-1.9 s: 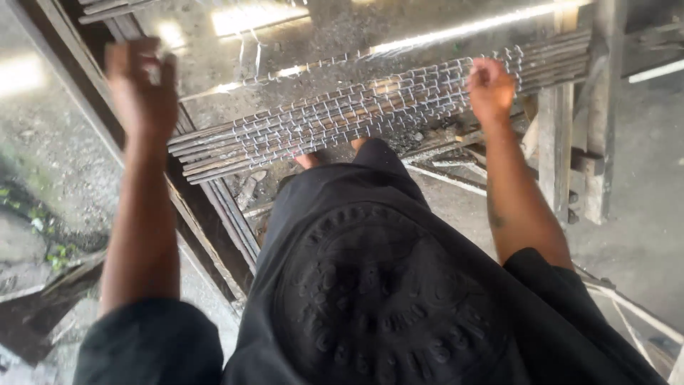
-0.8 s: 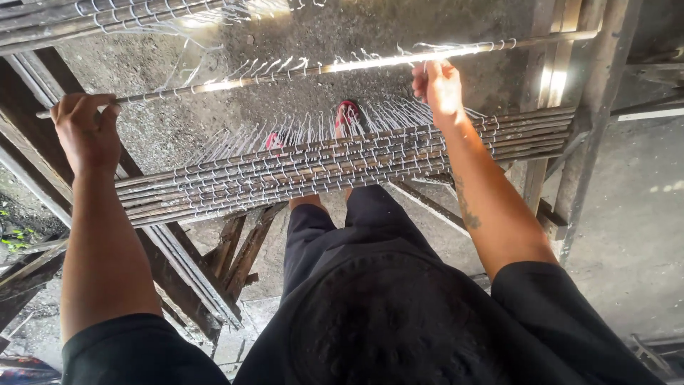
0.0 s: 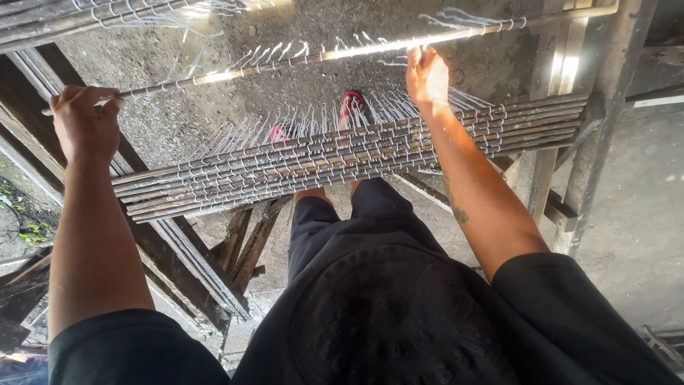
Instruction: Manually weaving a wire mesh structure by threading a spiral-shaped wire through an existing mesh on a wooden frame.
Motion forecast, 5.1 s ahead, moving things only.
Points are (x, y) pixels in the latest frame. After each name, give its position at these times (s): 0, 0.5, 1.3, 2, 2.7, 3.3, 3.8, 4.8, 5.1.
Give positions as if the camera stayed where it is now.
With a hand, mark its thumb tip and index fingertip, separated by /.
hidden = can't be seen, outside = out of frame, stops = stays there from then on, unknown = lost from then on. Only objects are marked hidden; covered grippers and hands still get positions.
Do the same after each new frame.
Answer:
thin wooden rod with wire hooks: (337, 55) (332, 53) (333, 53) (325, 54) (325, 52) (319, 52) (329, 75) (338, 109) (345, 111)
left hand: (119, 100)/(116, 92) (117, 100)/(115, 93) (116, 100)/(113, 91) (115, 101)/(112, 92) (117, 99)/(113, 91) (121, 99)/(116, 89) (138, 121)/(135, 111) (150, 182)/(146, 165) (136, 198)/(124, 181)
right hand: (415, 44)/(416, 59) (461, 53)/(462, 39) (444, 28)/(435, 48) (479, 32)/(463, 50) (516, 39)/(526, 20) (518, 31)/(518, 31) (531, 90)/(525, 48) (265, 128)/(258, 110) (201, 83)/(210, 79)

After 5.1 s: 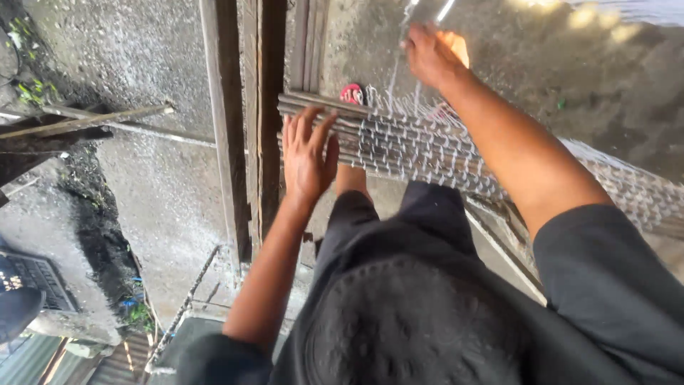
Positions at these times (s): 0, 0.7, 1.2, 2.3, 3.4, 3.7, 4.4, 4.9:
thin wooden rod with wire hooks: hidden hidden outside (566, 8) (539, 5) (541, 6) (542, 5) (526, 54)
thin wooden rod with wire hooks: hidden hidden outside outside outside outside (650, 25) (650, 25)
left hand: (334, 137)/(338, 116) outside outside outside outside outside outside (330, 6)/(333, 1)
right hand: (406, 46)/(414, 46) (499, 74)/(494, 64) (541, 246)/(537, 239) (505, 242)/(501, 237) (510, 251)/(506, 247) (509, 249)/(504, 243) (504, 248)/(498, 242) (503, 236)/(500, 230)

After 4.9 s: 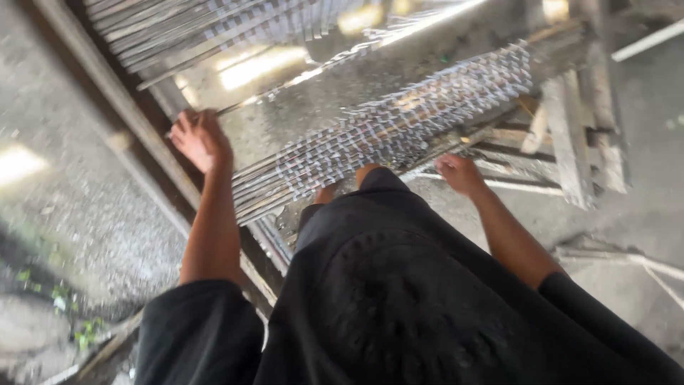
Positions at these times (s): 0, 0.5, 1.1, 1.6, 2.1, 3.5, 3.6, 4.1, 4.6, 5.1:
thin wooden rod with wire hooks: (347, 56) (365, 82) (378, 79) (375, 81) (373, 84) (374, 84) stops
left hand: (213, 121)/(212, 118) (235, 142)/(229, 142) (252, 168)/(239, 144) (253, 164)/(240, 142) (253, 168)/(240, 141) (245, 176)/(241, 142) stops
right hand: (438, 164)/(436, 162) (373, 147)/(368, 143) (285, 141)/(276, 120) (290, 135)/(274, 119) (296, 127)/(287, 110) (300, 126)/(286, 114) (292, 131)/(278, 119) (331, 117)/(326, 98) (343, 114)/(330, 96) (328, 115)/(314, 105)

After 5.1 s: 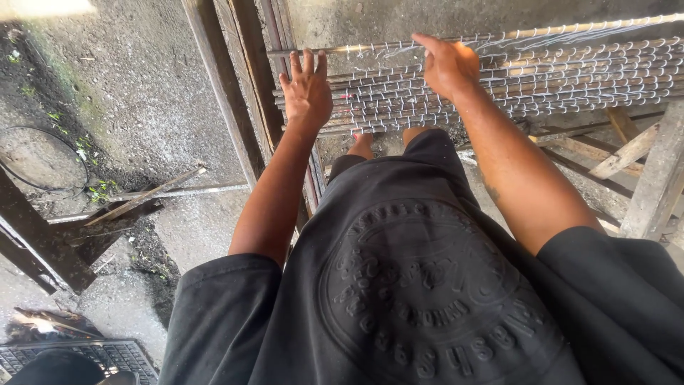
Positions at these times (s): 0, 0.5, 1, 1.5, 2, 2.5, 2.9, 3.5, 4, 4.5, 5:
right hand: (428, 53)/(418, 35) (433, 54)/(422, 30) (473, 49)/(471, 25) (474, 54)/(471, 28) (479, 55)/(469, 31) (465, 54)/(455, 32) (468, 55)/(459, 33) (499, 50)/(501, 23) (502, 55)/(490, 30) (496, 40)/(493, 36) (491, 34)/(485, 26)

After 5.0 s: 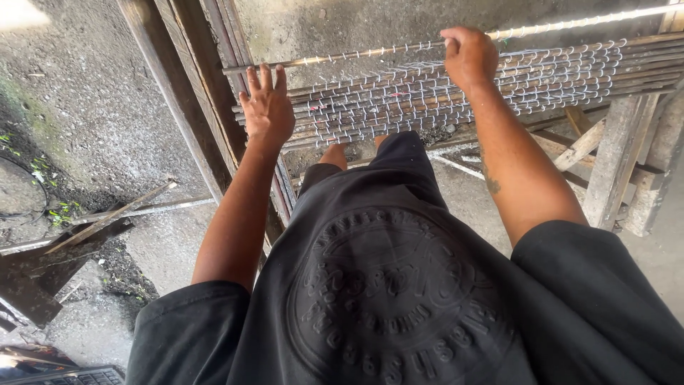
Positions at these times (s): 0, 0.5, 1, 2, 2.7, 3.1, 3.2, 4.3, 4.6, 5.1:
thin wooden rod with wire hooks: (446, 43) (447, 42) (449, 45) (467, 36) (470, 35) (471, 36) (472, 36) (471, 38) stops
left hand: (276, 104)/(278, 64) (277, 103)/(278, 63) (278, 102)/(279, 62) (278, 96)/(279, 63) (291, 99)/(283, 56) stops
right hand: (447, 41)/(440, 33) (443, 53)/(432, 34) (461, 58)/(450, 35) (477, 46)/(468, 19) (471, 50)/(459, 29) (478, 47)/(468, 27) (490, 45)/(487, 20) (496, 44)/(488, 26) (512, 39)/(510, 19) (538, 43)/(540, 19)

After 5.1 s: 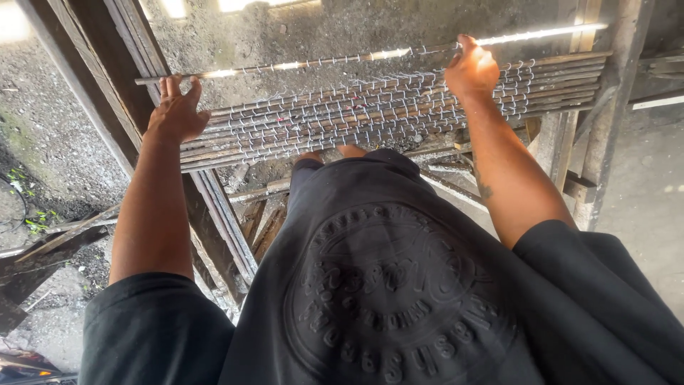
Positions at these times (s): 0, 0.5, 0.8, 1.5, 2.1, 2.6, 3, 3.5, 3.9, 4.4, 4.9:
thin wooden rod with wire hooks: (379, 56) (376, 57) (374, 56) (374, 57) (372, 57) (371, 58) (368, 57) (366, 57) stops
right hand: (455, 58)/(456, 35) (466, 57)/(474, 34) (474, 55)/(473, 29) (461, 55)/(452, 38) (481, 57)/(477, 35) (503, 54)/(507, 26) (520, 52)/(526, 25) (536, 54)/(539, 27) (531, 54)/(532, 27) (519, 53)/(512, 30) (551, 77)/(544, 31)

